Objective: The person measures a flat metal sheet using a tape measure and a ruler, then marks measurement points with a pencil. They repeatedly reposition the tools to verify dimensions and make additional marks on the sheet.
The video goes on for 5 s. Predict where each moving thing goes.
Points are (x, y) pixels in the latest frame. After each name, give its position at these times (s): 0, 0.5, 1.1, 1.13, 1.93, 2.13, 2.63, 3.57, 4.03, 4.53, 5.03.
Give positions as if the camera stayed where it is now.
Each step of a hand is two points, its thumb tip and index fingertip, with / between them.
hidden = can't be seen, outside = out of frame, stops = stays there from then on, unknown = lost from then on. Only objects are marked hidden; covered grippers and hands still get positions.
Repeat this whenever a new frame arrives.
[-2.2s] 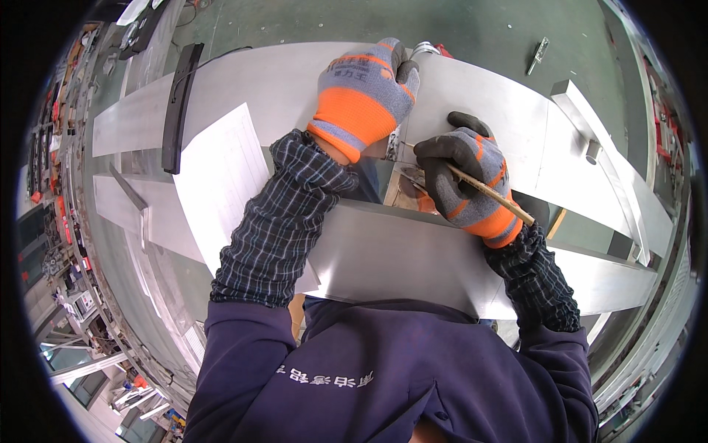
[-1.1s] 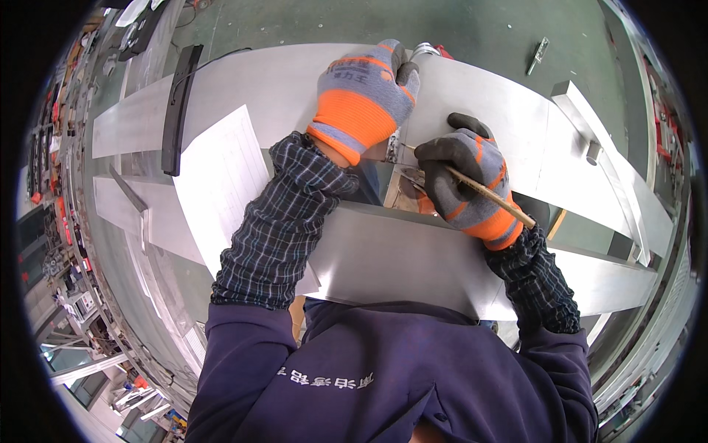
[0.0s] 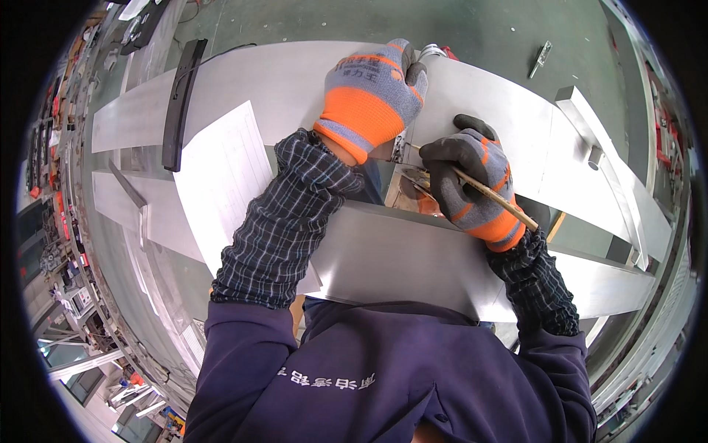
wooden pencil: (473, 183) (487, 181) (501, 170) (499, 167) (503, 160) (508, 159) (504, 163) (476, 163) stops
left hand: (418, 72)/(401, 61) (417, 71)/(402, 66) (420, 75)/(407, 65) (420, 77)/(407, 65) (423, 77)/(415, 67) (427, 75)/(420, 65) (421, 83)/(414, 64) (412, 73)/(395, 63) stops
right hand: (440, 171)/(430, 159) (452, 164)/(444, 157) (470, 155)/(463, 151) (471, 154)/(463, 150) (477, 147)/(464, 139) (479, 146)/(470, 138) (478, 153)/(464, 138) (436, 150)/(436, 132) (434, 149)/(432, 133) (435, 147)/(431, 136) (441, 147)/(435, 135)

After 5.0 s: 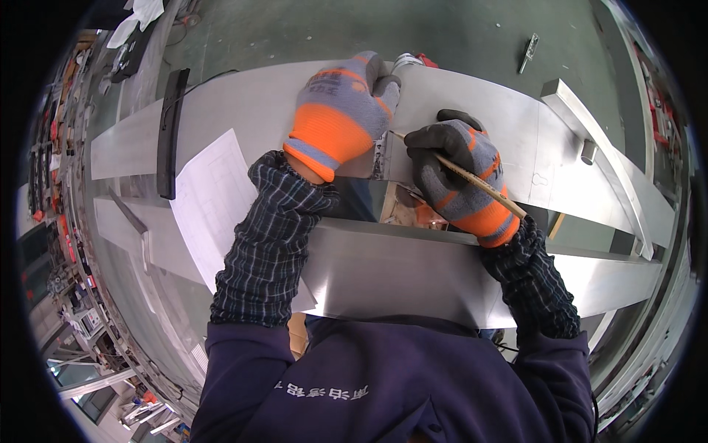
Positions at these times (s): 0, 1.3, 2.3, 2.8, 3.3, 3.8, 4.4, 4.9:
wooden pencil: (459, 172) (483, 155) (471, 216) (524, 201) (513, 116) (321, 10) (305, 35) (303, 41)
red tape measure: (420, 61) (394, 52) (440, 207) (487, 193) (479, 95) (291, 12) (273, 34) (275, 36)
white paper drawing sheet: (217, 203) (217, 203) (217, 203) (219, 227) (182, 236) (163, 217) stops
left hand: (393, 84)/(376, 71) (330, 33)/(318, 36) (293, 234)/(291, 194) (243, 250)/(216, 208) (180, 244)/(148, 210) (291, 79)/(272, 70) (270, 82)/(257, 63) (272, 71)/(256, 60)
right hand: (424, 158)/(416, 147) (457, 121)/(448, 94) (432, 200)/(434, 177) (490, 167)/(484, 143) (476, 102)/(459, 77) (304, 13)/(308, 11) (292, 35)/(274, 32) (281, 42)/(270, 29)

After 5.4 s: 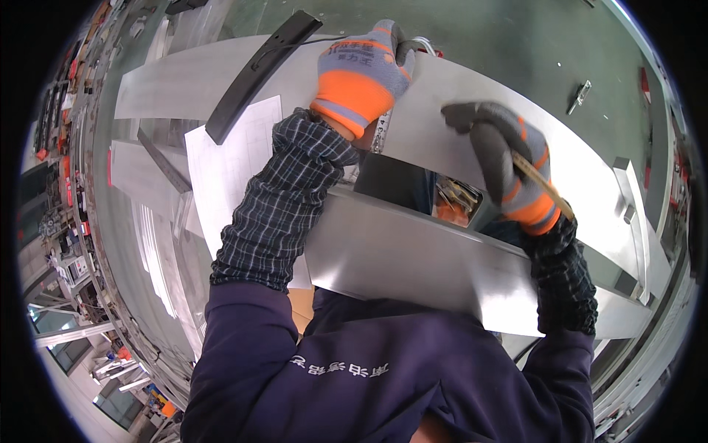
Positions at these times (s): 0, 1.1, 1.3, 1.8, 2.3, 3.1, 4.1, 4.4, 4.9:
wooden pencil: (520, 164) (459, 172) (457, 172) (456, 172) (458, 172) (466, 140) (467, 145) (461, 147) (632, 204)
right hand: (479, 133)/(463, 110) (422, 160)/(416, 149) (419, 162)/(414, 149) (417, 162)/(412, 147) (419, 161)/(416, 149) (428, 133)/(423, 116) (427, 141)/(421, 121) (425, 141)/(419, 122) (627, 170)/(627, 146)

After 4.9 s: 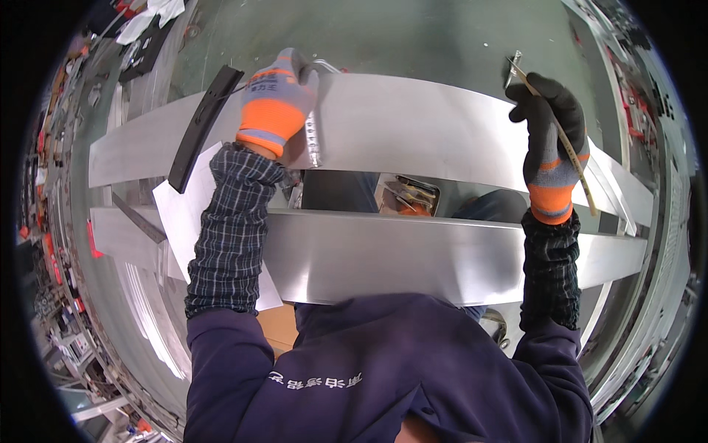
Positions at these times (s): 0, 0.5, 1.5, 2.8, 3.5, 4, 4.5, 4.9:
wooden pencil: (556, 131) (448, 165) (492, 244) (521, 232) (467, 191) stops
red tape measure: (330, 68) (408, 104) hidden hidden hidden hidden hidden hidden
steel L-shaped square ruler: hidden hidden (163, 243) (295, 160) (318, 164) (320, 162) (330, 165) (330, 165)
left hand: (315, 70)/(297, 64) (302, 131)/(301, 112) (161, 285)/(143, 275) (232, 204)/(253, 211) (261, 213)/(244, 179) (334, 187)/(344, 198) (320, 162)/(332, 182) (317, 165)/(333, 184)
right hand: (537, 102)/(530, 80) (407, 184)/(448, 116) (468, 234)/(468, 206) (502, 208)/(515, 173) (459, 184)/(450, 168) (463, 186)/(451, 169) (460, 195)/(452, 176) (463, 192)/(450, 175)

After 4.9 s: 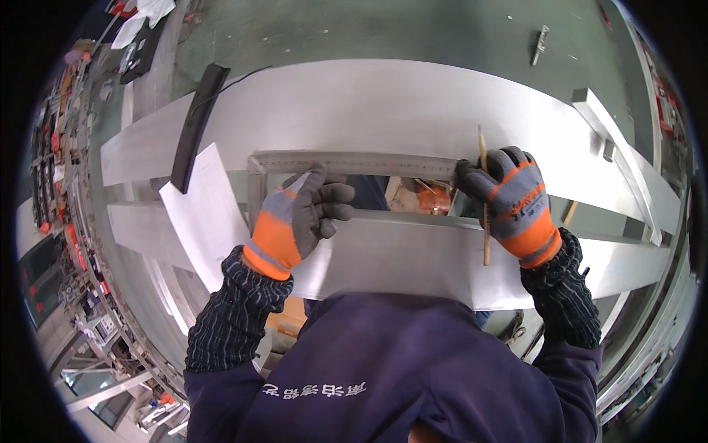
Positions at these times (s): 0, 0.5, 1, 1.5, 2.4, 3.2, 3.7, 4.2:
wooden pencil: (486, 196) (489, 196) (489, 197) (489, 197) (484, 198) (488, 197) (485, 194) (459, 132)
left hand: (316, 162)/(336, 180) (322, 160)/(344, 180) (320, 157)/(343, 180) (322, 157)/(345, 181) (320, 162)/(337, 183) (323, 156)/(345, 182) (323, 156)/(343, 178) (328, 152)/(348, 172)
right hand: (481, 191)/(466, 172) (483, 189)/(468, 169) (479, 191)/(466, 172) (480, 194)/(466, 173) (478, 198)/(466, 177) (477, 194)/(466, 173) (477, 188)/(466, 169) (415, 135)/(387, 126)

